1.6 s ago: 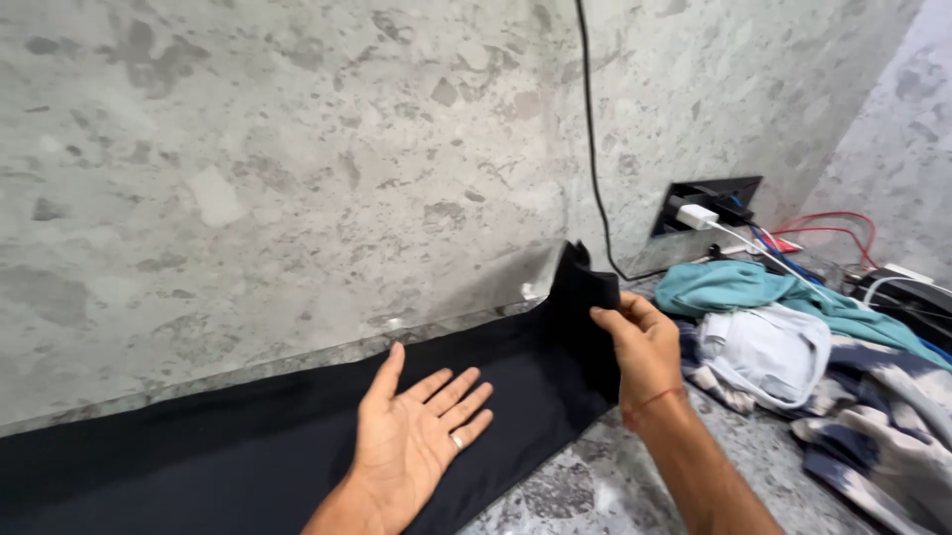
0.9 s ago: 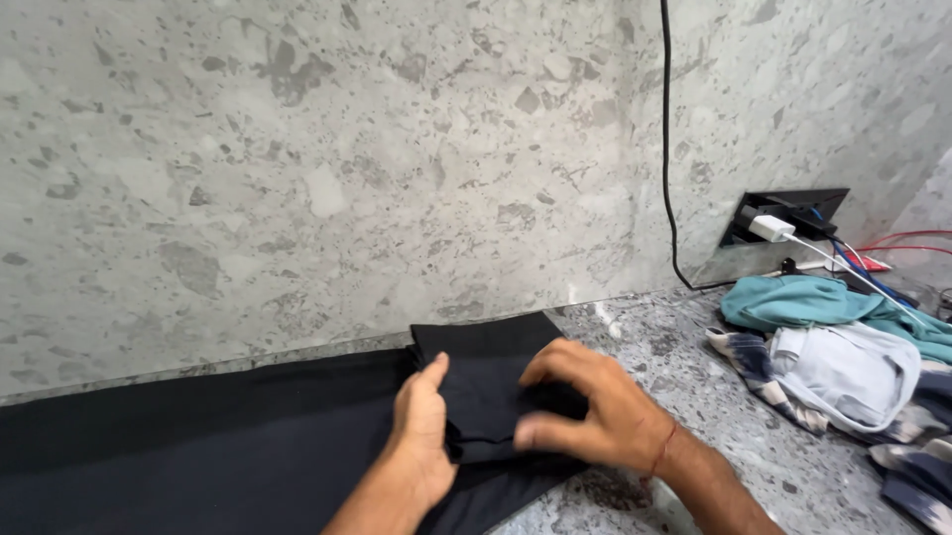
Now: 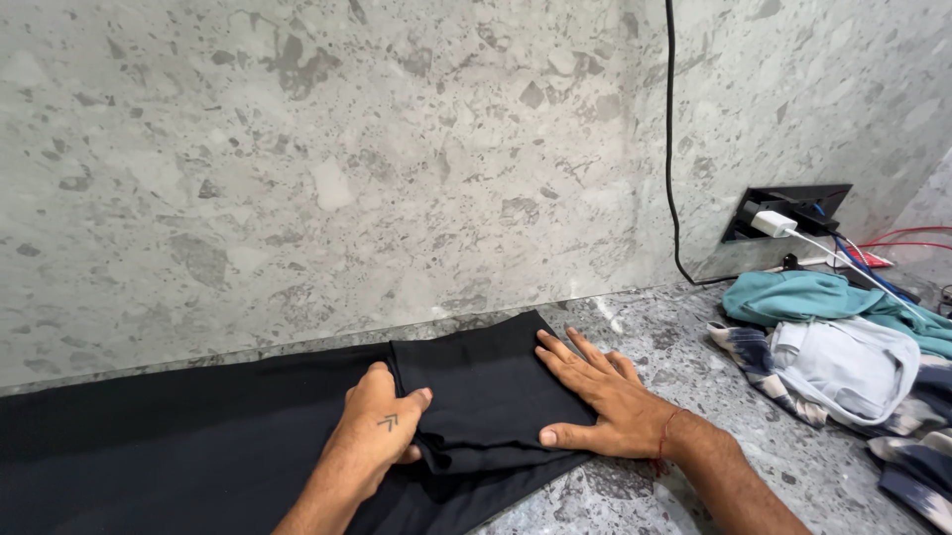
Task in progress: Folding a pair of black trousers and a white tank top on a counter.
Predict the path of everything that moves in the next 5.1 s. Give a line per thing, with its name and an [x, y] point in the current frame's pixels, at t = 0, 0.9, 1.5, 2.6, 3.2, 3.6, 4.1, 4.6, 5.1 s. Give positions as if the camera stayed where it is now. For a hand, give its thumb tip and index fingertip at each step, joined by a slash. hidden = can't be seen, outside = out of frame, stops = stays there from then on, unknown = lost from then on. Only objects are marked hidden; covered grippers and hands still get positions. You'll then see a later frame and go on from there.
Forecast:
black trousers: [290, 435] [275, 435] [279, 450] [316, 432] [317, 438] [318, 440] [308, 441] [251, 469] [246, 490]
left hand: [421, 386]/[401, 396] [466, 463]/[463, 464] [491, 439]/[464, 423] [530, 491]/[437, 356] [531, 491]/[434, 362] [524, 488]/[433, 360] [491, 483]/[421, 370] [462, 512]/[380, 361] [317, 387]/[294, 391]
right hand: [547, 438]/[545, 352] [546, 447]/[543, 353] [546, 403]/[546, 352] [505, 347]/[511, 311] [533, 326]/[539, 293] [569, 348]/[585, 317] [567, 365]/[553, 331] [565, 371]/[593, 340] [590, 356]/[613, 355]

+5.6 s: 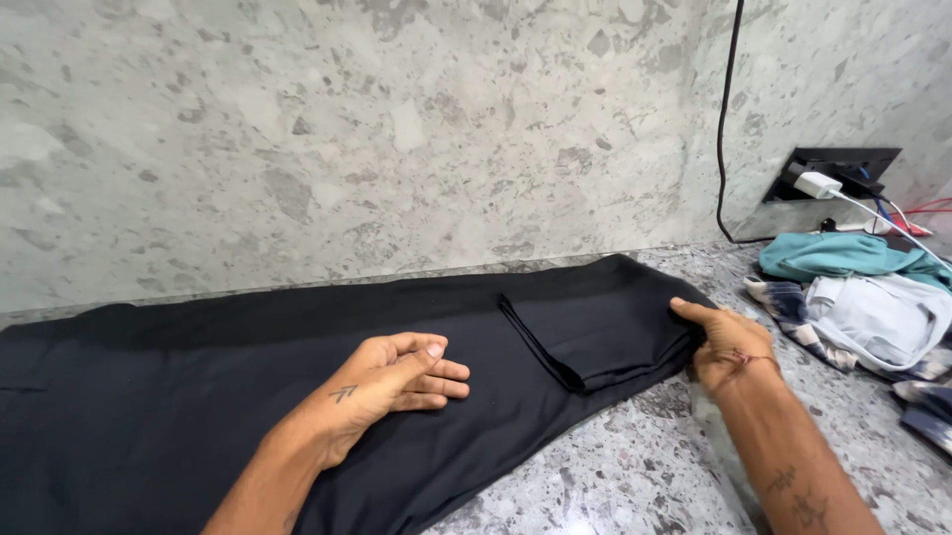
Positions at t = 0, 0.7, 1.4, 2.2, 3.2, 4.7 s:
black trousers: [320, 379] [252, 399] [244, 408] [228, 409] [237, 408] [225, 412]
left hand: [441, 337]/[446, 346] [388, 298]/[423, 318] [361, 317]/[384, 310] [351, 323]/[336, 286] [335, 339]/[362, 310] [434, 406]/[317, 307]
right hand: [677, 297]/[691, 297] [536, 259]/[549, 244] [496, 407]/[473, 314] [509, 413]/[478, 334] [490, 418]/[477, 338] [447, 363]/[486, 321]

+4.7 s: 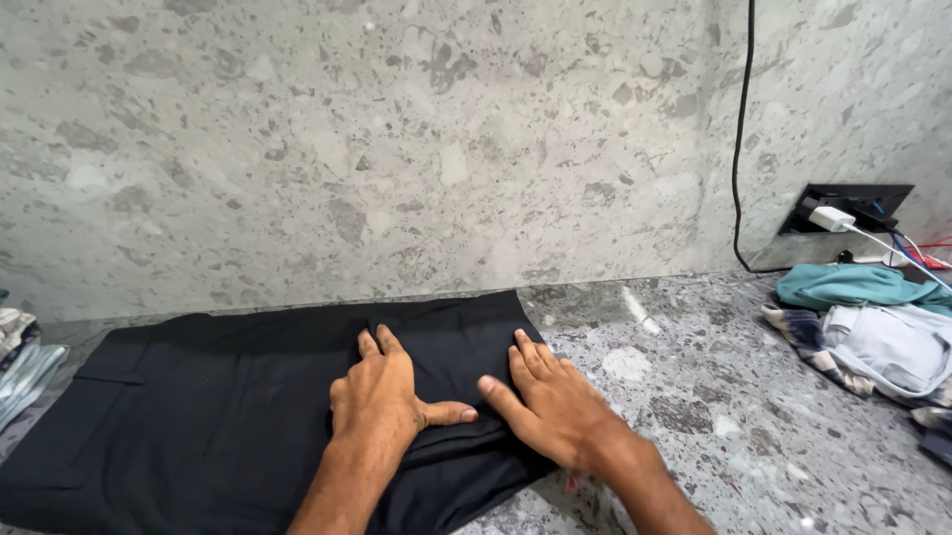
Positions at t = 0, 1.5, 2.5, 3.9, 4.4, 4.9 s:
black trousers: [290, 416] [290, 425] [287, 416] [292, 413] [332, 408] [466, 392]
left hand: [473, 422]/[370, 327] [470, 383]/[415, 330] [406, 523]/[379, 352] [406, 511]/[375, 354] [401, 496]/[375, 357] [307, 323]/[335, 335]
right hand: [487, 382]/[520, 346] [470, 344]/[490, 305] [398, 416]/[414, 364] [535, 347]/[541, 339] [550, 344]/[556, 375] [573, 225]/[570, 252]

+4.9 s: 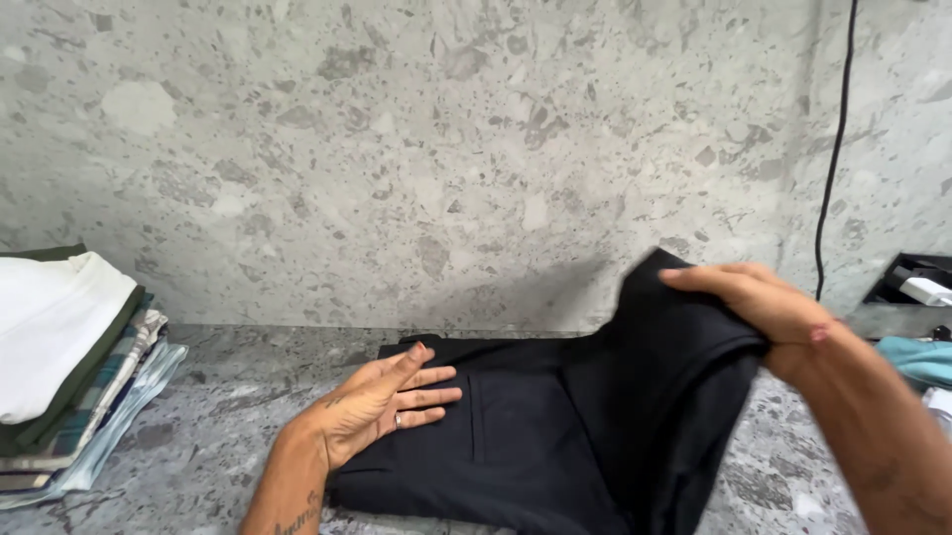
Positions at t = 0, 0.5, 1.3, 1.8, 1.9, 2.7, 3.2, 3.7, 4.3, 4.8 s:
black trousers: [550, 424] [465, 425] [478, 426] [466, 429] [465, 429] [485, 443] [484, 448] [487, 453] [498, 453] [485, 464]
left hand: [419, 342]/[427, 353] [378, 313]/[438, 370] [437, 361]/[436, 380] [403, 353]/[376, 375] [404, 353]/[375, 373] [539, 346]/[544, 335] [533, 323]/[533, 317] [536, 315]/[528, 311] [566, 453]/[538, 375] [450, 442]/[418, 370]
right hand: [670, 278]/[661, 302] [435, 349]/[461, 356] [525, 383]/[536, 358] [494, 433]/[547, 345] [501, 429]/[559, 342] outside/[618, 510] outside outside outside/[615, 527] outside/[616, 516]

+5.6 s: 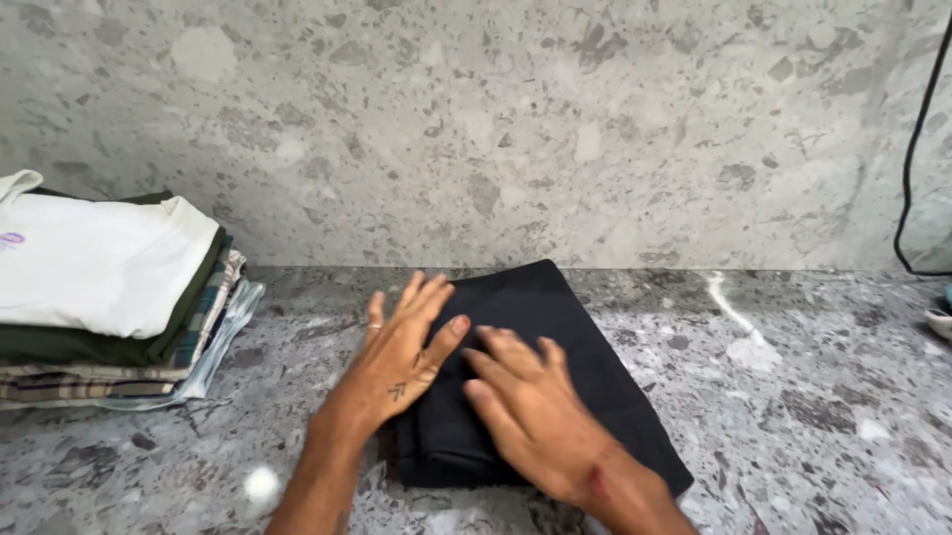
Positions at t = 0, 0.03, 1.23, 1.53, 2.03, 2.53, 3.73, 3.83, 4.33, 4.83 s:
black trousers: [521, 379] [521, 376] [507, 379] [499, 379] [505, 382] [507, 379] [520, 381] [521, 379] [558, 269] [508, 324]
left hand: [466, 328]/[441, 287] [462, 331]/[447, 289] [465, 338]/[431, 296] [379, 301]/[375, 293] [392, 357]/[389, 331] [394, 350]/[393, 318] [472, 462]/[455, 330] [472, 454]/[455, 329] [539, 323]/[541, 321] [428, 239]/[511, 286]
right hand: [478, 391]/[486, 350] [469, 383]/[473, 343] [555, 319]/[565, 292] [560, 326]/[577, 320] [417, 433]/[428, 389] [414, 454]/[404, 396] [572, 347]/[606, 302] [582, 335]/[628, 297] [581, 184]/[566, 185] [571, 409]/[509, 379]

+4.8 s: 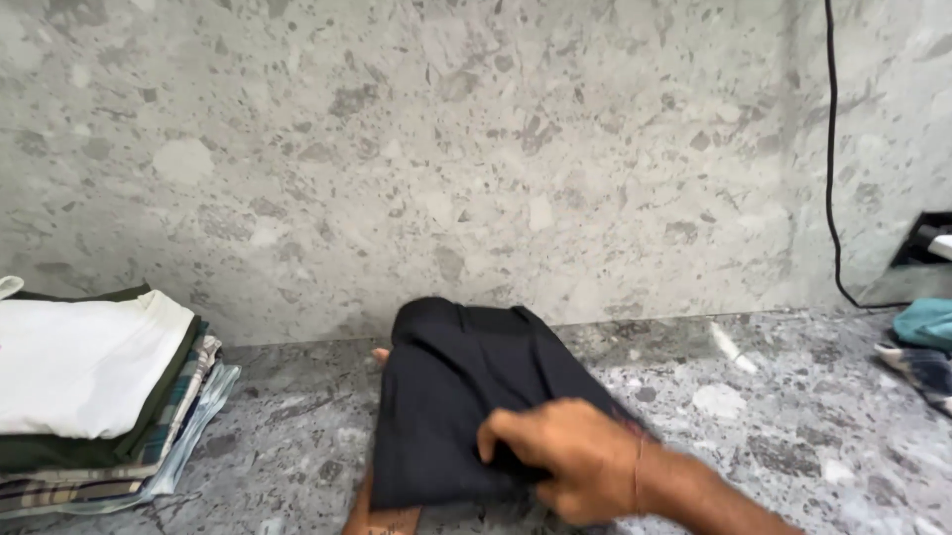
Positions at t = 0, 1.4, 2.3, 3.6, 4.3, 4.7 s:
black trousers: [483, 401] [507, 447] [516, 444] [494, 364] [516, 435] [518, 432]
left hand: [405, 326]/[486, 361] [477, 390]/[448, 349] [494, 383]/[493, 393] [426, 332]/[447, 338] [427, 389]/[394, 406] [426, 363]/[418, 357]
right hand: [546, 481]/[485, 458] [527, 345]/[511, 324] [553, 384]/[586, 396] [580, 300]/[574, 302] [584, 379]/[602, 371] [581, 347]/[584, 350]

